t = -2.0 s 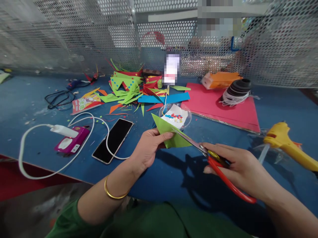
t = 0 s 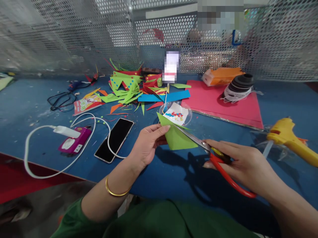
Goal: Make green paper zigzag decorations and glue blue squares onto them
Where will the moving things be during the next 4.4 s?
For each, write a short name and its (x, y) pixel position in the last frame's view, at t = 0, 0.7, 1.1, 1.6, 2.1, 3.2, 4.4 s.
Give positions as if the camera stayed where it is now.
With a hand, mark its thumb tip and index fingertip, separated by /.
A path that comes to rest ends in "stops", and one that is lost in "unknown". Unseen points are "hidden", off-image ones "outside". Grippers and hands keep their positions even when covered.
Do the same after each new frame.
folded green paper: (176, 136) (176, 136) (181, 140) stops
scissors with red and yellow handles: (213, 153) (211, 152) (211, 152) (211, 153) (210, 154) (209, 156) (205, 156)
right hand: (206, 161)/(202, 142) (203, 161)/(201, 141) (205, 162)/(201, 141) (203, 162)/(200, 143) (202, 165)/(199, 144) (200, 164)/(196, 154) (196, 160)/(193, 147)

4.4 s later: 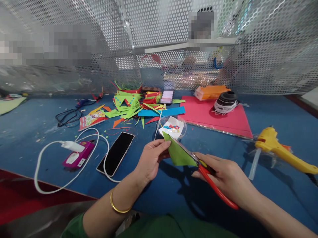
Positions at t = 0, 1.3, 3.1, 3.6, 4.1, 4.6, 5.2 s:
folded green paper: (178, 153) (172, 178) stops
scissors with red and yellow handles: (201, 166) (209, 143) stops
smartphone with lit screen: (167, 97) (167, 97) hidden (173, 96) (174, 96) (172, 86) (169, 73)
left hand: (174, 141)/(172, 144) (163, 148)/(163, 146) unknown
right hand: (193, 170)/(190, 158) (198, 157)/(196, 151) (203, 153)/(199, 152) (202, 153)/(198, 152) (201, 155)/(198, 152) stops

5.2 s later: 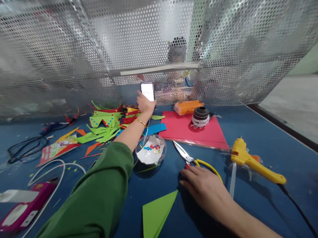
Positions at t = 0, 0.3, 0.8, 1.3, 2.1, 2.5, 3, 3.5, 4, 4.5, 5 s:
folded green paper: (157, 212) (157, 212) (157, 212) (160, 210) (164, 180) (168, 182) (171, 168) (161, 166) (175, 172) (174, 172) (175, 168)
smartphone with lit screen: (148, 93) (148, 95) (148, 99) stops
left hand: (154, 102)/(138, 91) (155, 103)/(139, 93) (146, 94)/(137, 89) (164, 215)/(159, 202) (159, 175)/(159, 182) (160, 174)/(159, 181) (153, 169)/(157, 169) (154, 168)/(153, 173) (162, 176)/(164, 177) (174, 191)/(172, 185) (178, 199)/(177, 187)
right hand: (184, 180)/(181, 176) (183, 181)/(181, 177) (183, 180)/(182, 178) (172, 198)/(170, 196) (173, 182)/(180, 194) (180, 174)/(182, 176) (179, 176)/(182, 183) (173, 186)/(178, 197) (176, 182)/(179, 181) (176, 184)/(179, 186) (177, 182)/(179, 179)

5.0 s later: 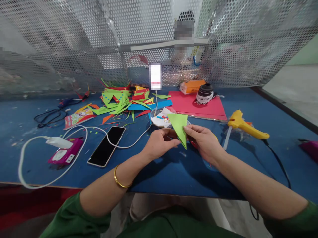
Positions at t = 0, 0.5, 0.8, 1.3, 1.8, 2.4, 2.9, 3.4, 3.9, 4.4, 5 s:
folded green paper: (179, 127) (170, 128) (179, 127) (172, 126) (170, 147) (170, 158) (170, 153) (171, 154) (168, 155) stops
scissors with red and yellow handles: (194, 140) (194, 140) (194, 140) (194, 140) (194, 140) (194, 140) (194, 140) (194, 130) (197, 130) (197, 158) (196, 161)
left hand: (181, 143)/(180, 138) (174, 139)/(174, 144) (175, 136)/(172, 142) (173, 132)/(171, 135) (153, 146)/(153, 138) (164, 165)/(166, 167) (165, 162)/(165, 165) (164, 162)/(164, 165) (161, 159)/(161, 164) stops
right hand: (182, 129)/(183, 131) (179, 133)/(176, 127) (179, 133)/(180, 128) (187, 132)/(187, 111) (178, 153)/(171, 152) (180, 164)/(174, 163) (178, 161)/(176, 162) (203, 139)/(202, 131) (201, 141)/(204, 124) (200, 182)/(190, 153) (197, 167)/(186, 155)

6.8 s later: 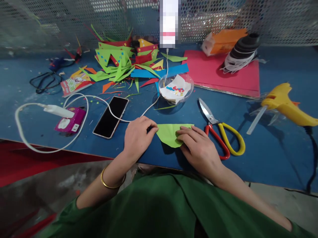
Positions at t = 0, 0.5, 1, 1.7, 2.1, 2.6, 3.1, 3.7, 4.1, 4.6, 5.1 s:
folded green paper: (172, 134) (170, 133) (172, 133) (173, 130) (173, 130) (173, 130) (172, 131) (173, 133) (171, 133) (169, 134) (190, 95)
left hand: (156, 127)/(156, 129) (122, 64)/(120, 61) (166, 143)/(168, 144) (164, 135)/(162, 139) (164, 135)/(162, 139) (164, 135)/(162, 139) (169, 146)/(175, 139) (169, 154)/(171, 140) (161, 153)/(163, 140) (171, 141)/(172, 148) (195, 106)/(185, 104)
right hand: (182, 140)/(176, 140) (181, 139)/(176, 140) (181, 141)/(177, 139) (180, 136)/(184, 139) (181, 136)/(185, 138) (182, 135)/(184, 139) (185, 136)/(185, 135) (182, 157)/(175, 140) (182, 148)/(178, 142) (181, 145)/(180, 143) (205, 111)/(204, 105)

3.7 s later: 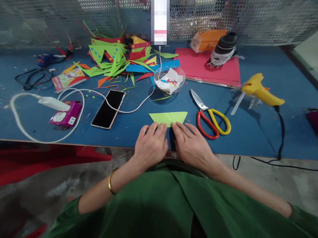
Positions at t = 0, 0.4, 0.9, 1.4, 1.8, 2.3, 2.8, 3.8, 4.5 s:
folded green paper: (168, 119) (167, 120) (166, 118) (181, 79) (184, 80) (182, 83) (167, 70) (163, 66) (152, 63)
scissors with red and yellow handles: (208, 114) (208, 114) (208, 114) (208, 114) (208, 114) (208, 114) (202, 112) (211, 105) (197, 92)
left hand: (166, 138)/(168, 126) (158, 139)/(160, 127) (167, 122)/(169, 130) (186, 86)/(178, 88) (186, 88)/(181, 90) (185, 90)/(181, 92) (171, 79)/(170, 83) (166, 76)/(166, 78) (159, 70)/(160, 74)
right hand: (178, 140)/(171, 126) (178, 132)/(173, 128) (177, 127)/(175, 128) (194, 90)/(194, 89) (189, 87)/(191, 86) (195, 84)/(192, 86) (208, 122)/(202, 113) (203, 116)/(206, 99) (187, 101)/(189, 90)

